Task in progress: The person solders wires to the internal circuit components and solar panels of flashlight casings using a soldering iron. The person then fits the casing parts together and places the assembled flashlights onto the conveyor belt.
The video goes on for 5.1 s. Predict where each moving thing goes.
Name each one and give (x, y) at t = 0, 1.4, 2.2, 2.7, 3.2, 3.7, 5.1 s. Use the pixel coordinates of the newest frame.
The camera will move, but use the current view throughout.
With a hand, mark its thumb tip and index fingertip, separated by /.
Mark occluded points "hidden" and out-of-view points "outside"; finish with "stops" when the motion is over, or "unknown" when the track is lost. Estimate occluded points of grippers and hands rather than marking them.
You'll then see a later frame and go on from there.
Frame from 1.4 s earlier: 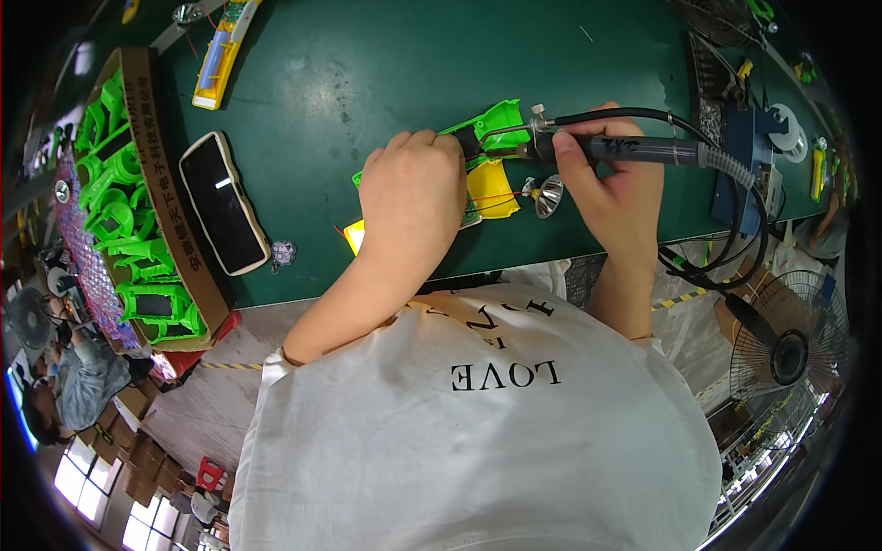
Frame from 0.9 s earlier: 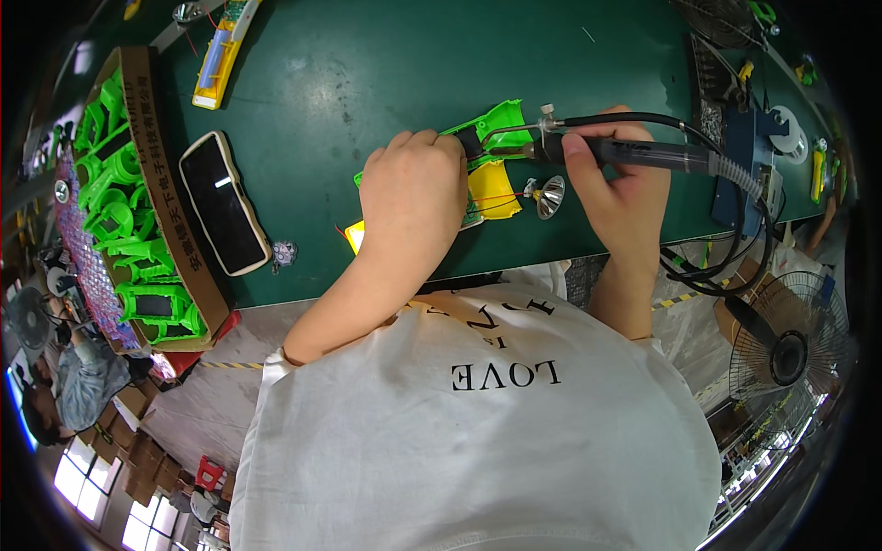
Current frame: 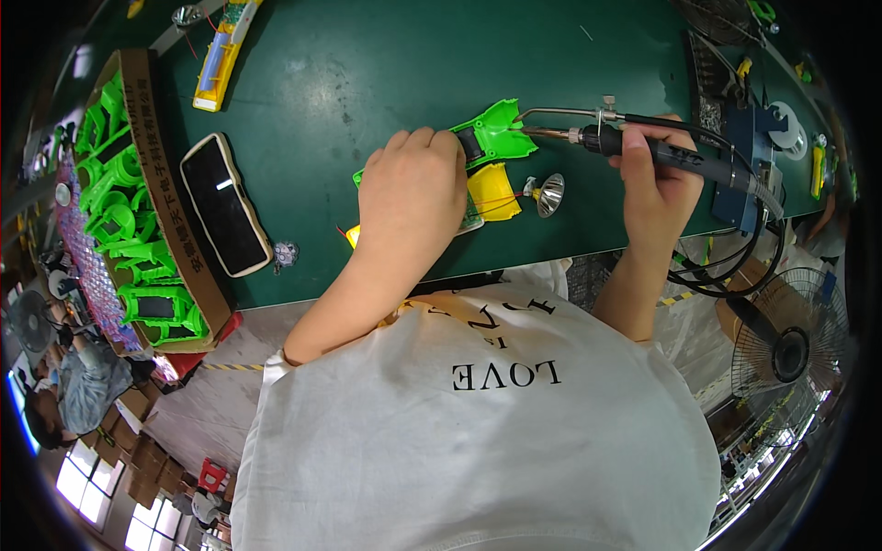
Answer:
soldering iron with solder feeder: (637, 145) (692, 224) (619, 171) (628, 163) (626, 143) (672, 190) (606, 229)
green flashlight casing with solar panel: (462, 143) (467, 211) outside outside outside outside hidden
yellow flashlight casing with circuit board: (475, 200) (456, 227) outside outside outside outside hidden
yellow flashlight casing with circuit board: (220, 56) (220, 56) (220, 56) (220, 56) (239, 25) (429, 174) (430, 205)
left hand: (452, 158)/(448, 154) (448, 235)/(470, 177) outside outside (260, 67)/(221, 55) (420, 216)/(395, 172) (428, 180)/(422, 167)
right hand: (629, 129)/(627, 125) (702, 216)/(699, 214) (624, 167)/(620, 167) (631, 154)/(624, 154) (635, 135)/(626, 135) (695, 194)/(675, 184) (612, 223)/(614, 212)

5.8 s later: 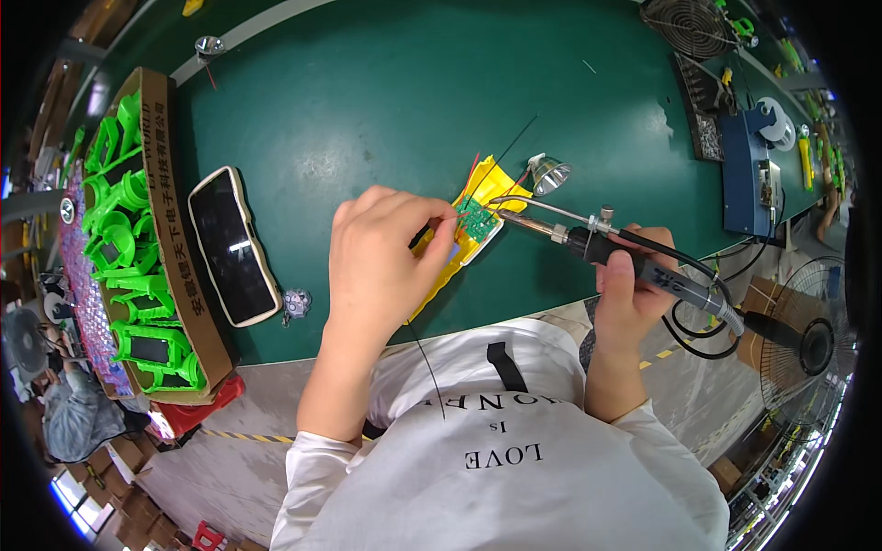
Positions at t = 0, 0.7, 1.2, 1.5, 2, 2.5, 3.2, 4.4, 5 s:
soldering iron with solder feeder: (612, 252) (591, 252) (591, 252) (588, 255) (585, 251) (592, 254) (617, 260) (613, 256) (634, 262)
yellow flashlight casing with circuit board: (458, 240) (458, 240) (458, 240) (458, 240) (458, 240) (458, 240) (458, 240) (467, 219) (471, 218)
right hand: (603, 256)/(616, 237) (579, 253)/(592, 234) (578, 255)/(591, 237) (577, 256)/(593, 243) (572, 248)/(586, 236) (582, 254)/(593, 239) (608, 259)/(620, 246) (601, 254)/(619, 249) (621, 259)/(635, 250)

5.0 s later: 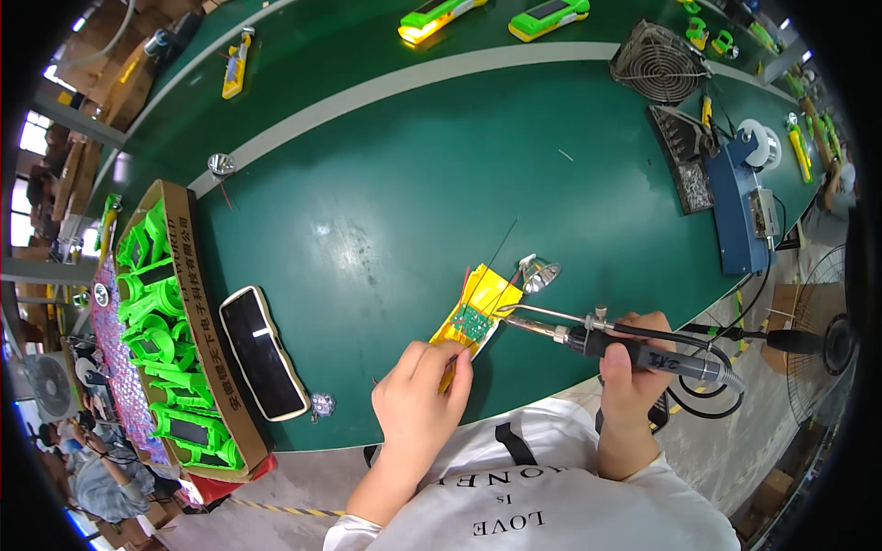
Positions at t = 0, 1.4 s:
soldering iron with solder feeder: (615, 349) (601, 362)
right hand: (600, 349)/(616, 336) (583, 363)/(597, 353)

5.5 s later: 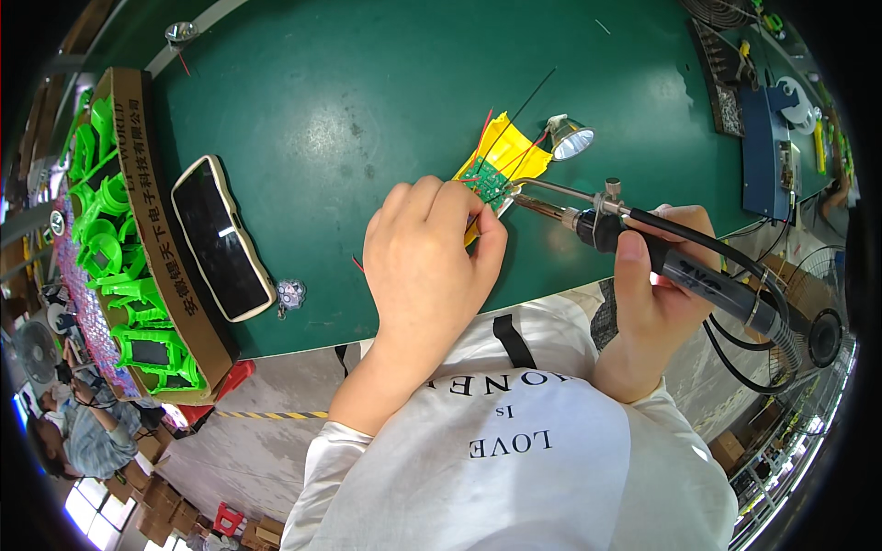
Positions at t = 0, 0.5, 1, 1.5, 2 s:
soldering iron with solder feeder: (627, 240) (633, 245) (693, 243) (633, 222) (634, 220)
right hand: (614, 232)/(633, 219) (623, 241)/(643, 229) (693, 241)/(700, 224) (614, 219)/(630, 208) (621, 220)/(634, 203)

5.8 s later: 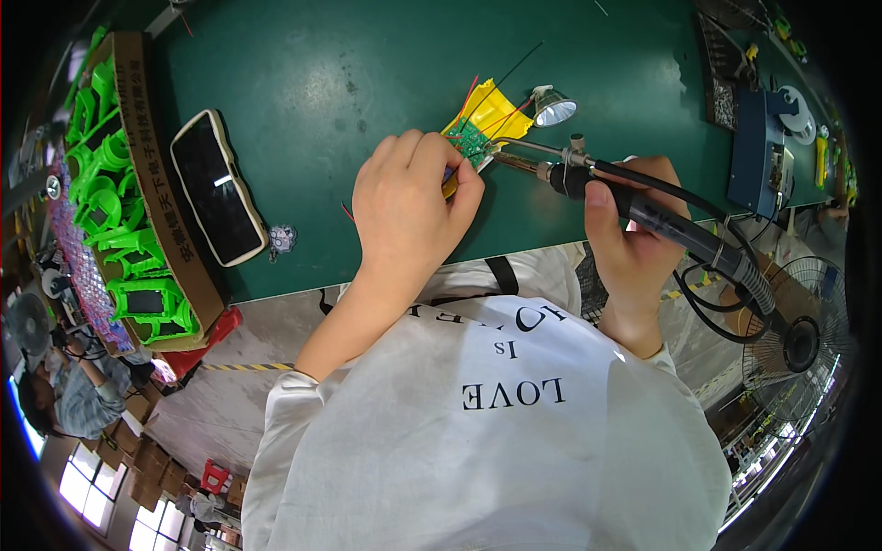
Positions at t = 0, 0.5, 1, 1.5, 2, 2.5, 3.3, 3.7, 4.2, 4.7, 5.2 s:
soldering iron with solder feeder: (606, 193) (610, 195) (621, 195) (649, 190) (690, 177) (686, 179) (731, 211) (746, 213) (631, 160) (580, 134) (579, 131)
yellow flashlight casing with circuit board: (463, 152) (462, 151) (465, 152) (461, 156) (455, 188) stops
green flashlight casing with solar panel: (143, 300) (143, 300) (143, 300) (143, 300) (143, 300) (117, 332) (481, 110) (437, 133) (438, 117) stops
left hand: (459, 164)/(449, 170) (458, 163)/(448, 169) (459, 163)/(450, 170) (465, 189)/(441, 133) (255, 231)/(194, 210) (130, 357)/(122, 355) (491, 144)/(483, 114) (537, 168)/(537, 158) (404, 186)/(398, 182) (407, 172)/(399, 165) (415, 171)/(410, 164)
right hand: (578, 186)/(600, 177) (587, 190)/(611, 183) (603, 187)/(622, 179) (644, 185)/(655, 177) (692, 173)/(695, 159) (681, 175)/(685, 163) (745, 214)/(735, 200) (759, 213)/(745, 197) (629, 158)/(640, 141) (564, 125)/(569, 117) (553, 127)/(559, 117)

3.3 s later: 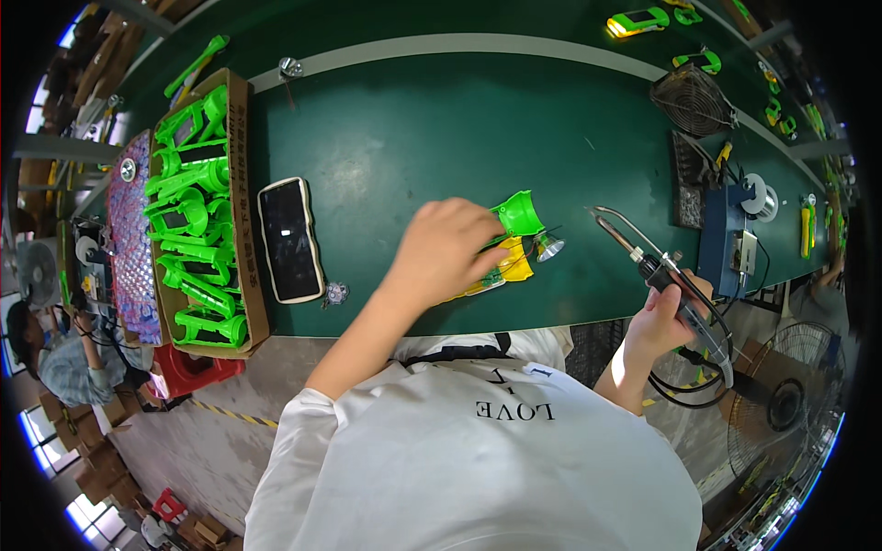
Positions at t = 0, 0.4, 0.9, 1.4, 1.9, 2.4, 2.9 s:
soldering iron with solder feeder: (668, 287) (680, 285) (587, 258) (555, 243) (555, 241) (543, 243) (541, 242)
green flashlight casing with solar panel: (493, 225) (465, 237) (468, 228) stops
left hand: (498, 249)/(495, 228) (527, 267)/(528, 260) (435, 272)/(431, 268) (438, 262)/(433, 256) (443, 262)/(440, 257) stops
right hand: (675, 284)/(675, 279) (686, 282)/(684, 275) (584, 256)/(593, 245) (545, 236)/(549, 231) (538, 238)/(543, 231) (526, 241)/(531, 228) (521, 240)/(527, 230)

